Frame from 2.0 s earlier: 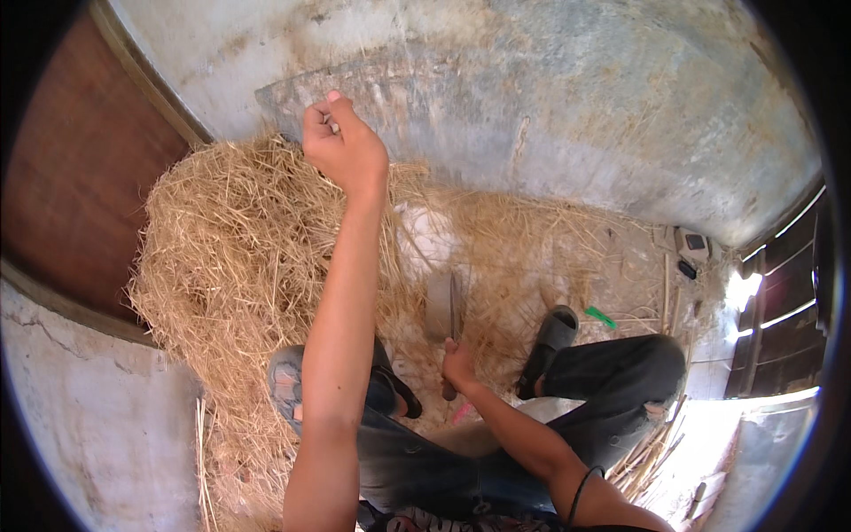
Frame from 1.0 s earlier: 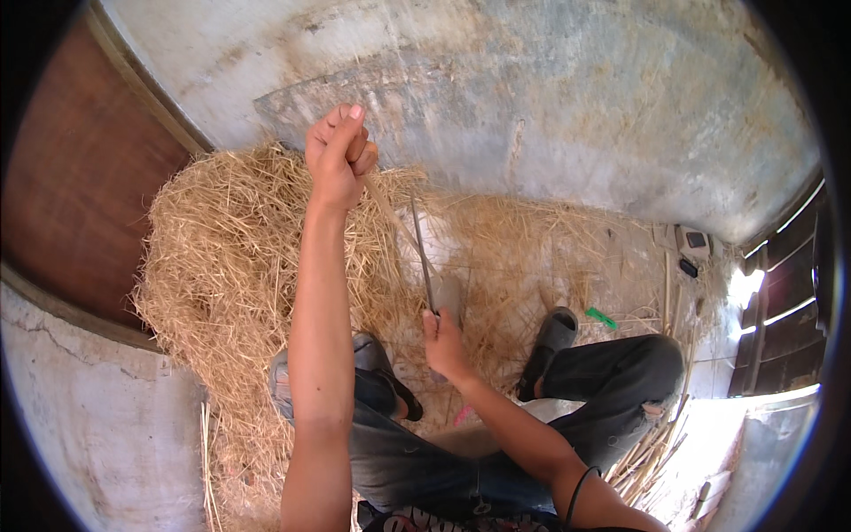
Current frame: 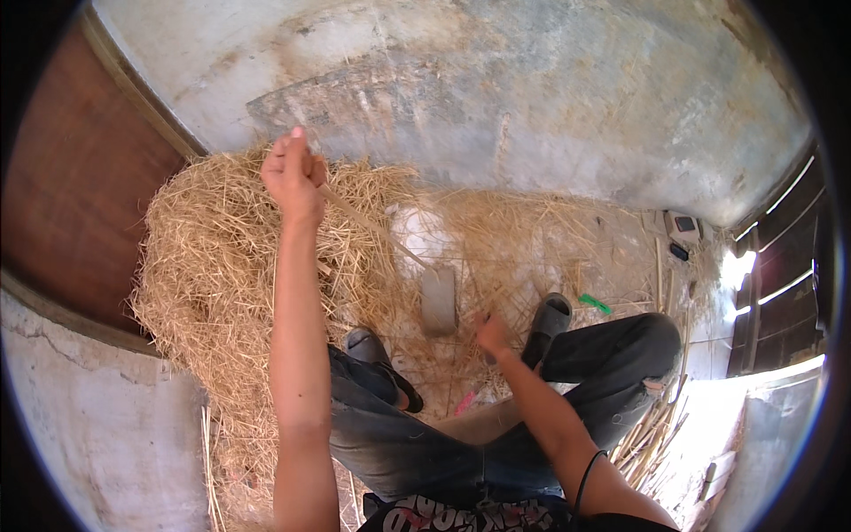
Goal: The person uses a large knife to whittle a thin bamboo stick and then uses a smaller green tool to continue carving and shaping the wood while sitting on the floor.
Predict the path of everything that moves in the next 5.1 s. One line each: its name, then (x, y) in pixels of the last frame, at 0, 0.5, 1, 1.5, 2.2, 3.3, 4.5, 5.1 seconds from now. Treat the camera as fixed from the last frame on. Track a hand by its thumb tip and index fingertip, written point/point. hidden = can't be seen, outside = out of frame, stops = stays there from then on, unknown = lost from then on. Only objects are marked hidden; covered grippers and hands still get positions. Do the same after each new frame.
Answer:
thin bamboo stick: (372, 229) (348, 237) (361, 235) (349, 235) (293, 352) (381, 390) (397, 433) (405, 437)
large knife: (491, 310) (573, 241) (589, 226) stops
small green utility knife: (596, 303) (596, 303) (596, 303) (593, 296) (742, 288) (543, 275) (447, 384) (427, 387)
left hand: (296, 129)/(292, 168) (243, 168)/(243, 200) (228, 193)/(234, 224) (231, 199)/(236, 233) (158, 441)/(178, 450) (240, 494)/(256, 491) (397, 445)/(400, 410) (406, 442)/(403, 408)
right hand: (478, 312)/(486, 316) (552, 238)/(554, 244) (598, 305)/(600, 310) (600, 290)/(620, 290) (738, 314)/(744, 280) (517, 254)/(518, 257) (434, 394)/(434, 382) (426, 390)/(446, 373)

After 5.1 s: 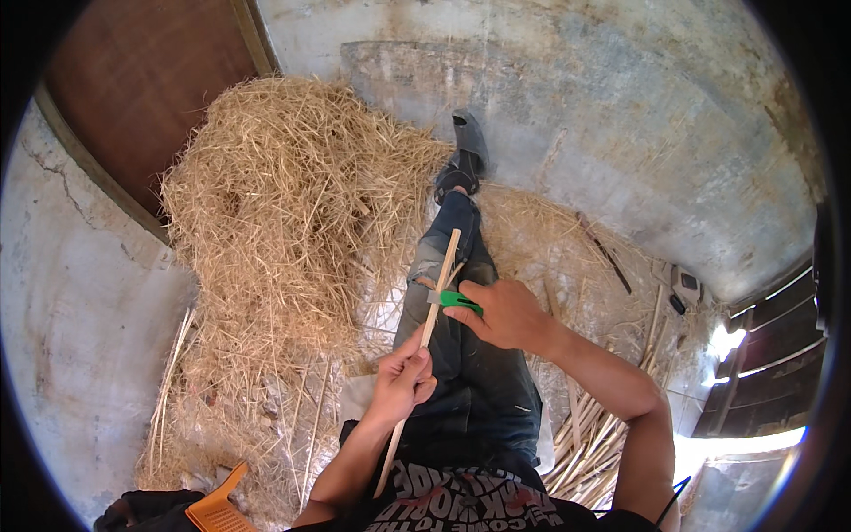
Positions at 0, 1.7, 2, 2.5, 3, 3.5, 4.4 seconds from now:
thin bamboo stick: (423, 348) (433, 367) (454, 389) (438, 376) (438, 388) (437, 382) (436, 378)
small green utility knife: (460, 302) (473, 322) (600, 219) (480, 325) (546, 275) (485, 314) (465, 363)
left hand: (424, 353)/(429, 321) (424, 370)/(437, 337) (437, 418)/(454, 380) (436, 385)/(441, 350) (434, 401)/(437, 365) (441, 404)/(442, 367) (433, 395)/(435, 359)
right hand: (460, 303)/(478, 297) (465, 334)/(489, 332) (577, 201)/(581, 224) (474, 337)/(495, 337) (535, 275)/(540, 287) (497, 300)/(511, 299) (460, 377)/(482, 370)

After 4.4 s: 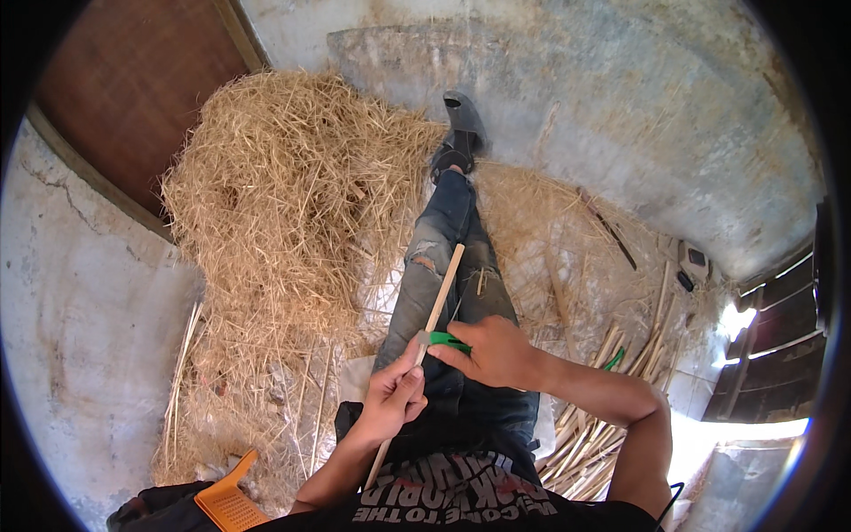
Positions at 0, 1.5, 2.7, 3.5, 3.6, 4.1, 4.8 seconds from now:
thin bamboo stick: (420, 356) (415, 355) (414, 345) (402, 346) (405, 346) (415, 379) (411, 359)
small green utility knife: (448, 340) (477, 274) (443, 329) (472, 294) (445, 325) (582, 189) (464, 261)
left hand: (417, 373)/(419, 337) (412, 367)/(416, 331) (399, 358)/(412, 322) (391, 356)/(403, 318) (395, 355)/(405, 319) (405, 395)/(417, 355) (409, 370)/(416, 334)
right hand: (442, 354)/(468, 347) (460, 286)/(473, 294) (437, 337)/(463, 333) (469, 300)/(486, 303) (441, 330)/(467, 326) (560, 171)/(567, 201) (465, 269)/(487, 279)

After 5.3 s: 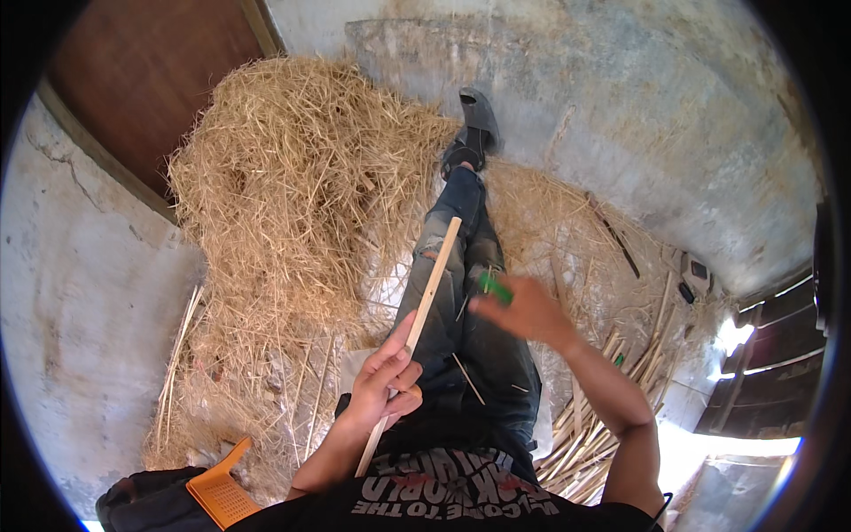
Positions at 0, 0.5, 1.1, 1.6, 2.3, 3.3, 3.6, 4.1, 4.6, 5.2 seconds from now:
thin bamboo stick: (412, 342) (392, 333) (409, 337) (415, 347) (412, 345) (406, 341) (393, 338) (402, 337) (404, 342) (417, 349)
small green utility knife: (495, 289) (540, 267) (442, 328) (446, 318) (462, 267) (447, 265) (555, 172) (436, 294) (472, 280) (496, 269)
left hand: (404, 355)/(413, 314) (377, 341)/(403, 307) (397, 342)/(413, 313) (404, 348)/(427, 319) (401, 345)/(426, 317) (401, 358)/(422, 327) (377, 360)/(396, 329) (392, 352)/(406, 317) (392, 363)/(406, 325) (408, 371)/(417, 333)
right hand: (483, 310)/(502, 310) (523, 279)/(536, 274) (436, 338)/(461, 332) (445, 316)/(471, 311) (450, 281)/(479, 275) (454, 252)/(470, 244) (540, 159)/(548, 179) (436, 291)/(460, 290) (472, 291)/(486, 292) (491, 282)/(503, 286)

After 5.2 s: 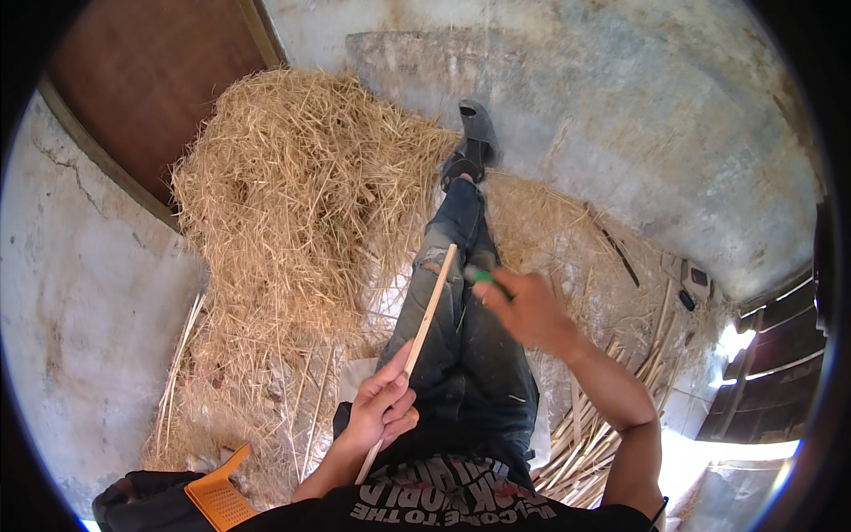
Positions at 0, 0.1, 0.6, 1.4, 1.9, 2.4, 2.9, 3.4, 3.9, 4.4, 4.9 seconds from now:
thin bamboo stick: (412, 359) (416, 358) (424, 370) (405, 348) (444, 305) (423, 286) (420, 294) (417, 295) (378, 346) (380, 319) (350, 269)
small green utility knife: (491, 281) (457, 320) (456, 300) (452, 269) (565, 188) (468, 255) (423, 310) (422, 317) (427, 309) (549, 238) (384, 347)
left hand: (403, 380)/(412, 343) (408, 378)/(416, 341) (406, 391)/(416, 352) (389, 364)/(415, 333) (380, 383)/(390, 364) (393, 330)/(398, 318) (401, 324)/(402, 310) (396, 333)/(398, 321) (327, 407)/(333, 390) (342, 389)/(344, 374) (334, 331)/(335, 316)
right hand: (485, 293)/(499, 297) (457, 327)/(477, 324) (513, 200)/(522, 217) (428, 281)/(434, 293) (542, 180)/(540, 204) (465, 258)/(471, 272) (416, 315)/(432, 320) (414, 319)/(431, 323) (422, 311)/(438, 314) (532, 232)/(534, 240) (385, 360)/(396, 345)

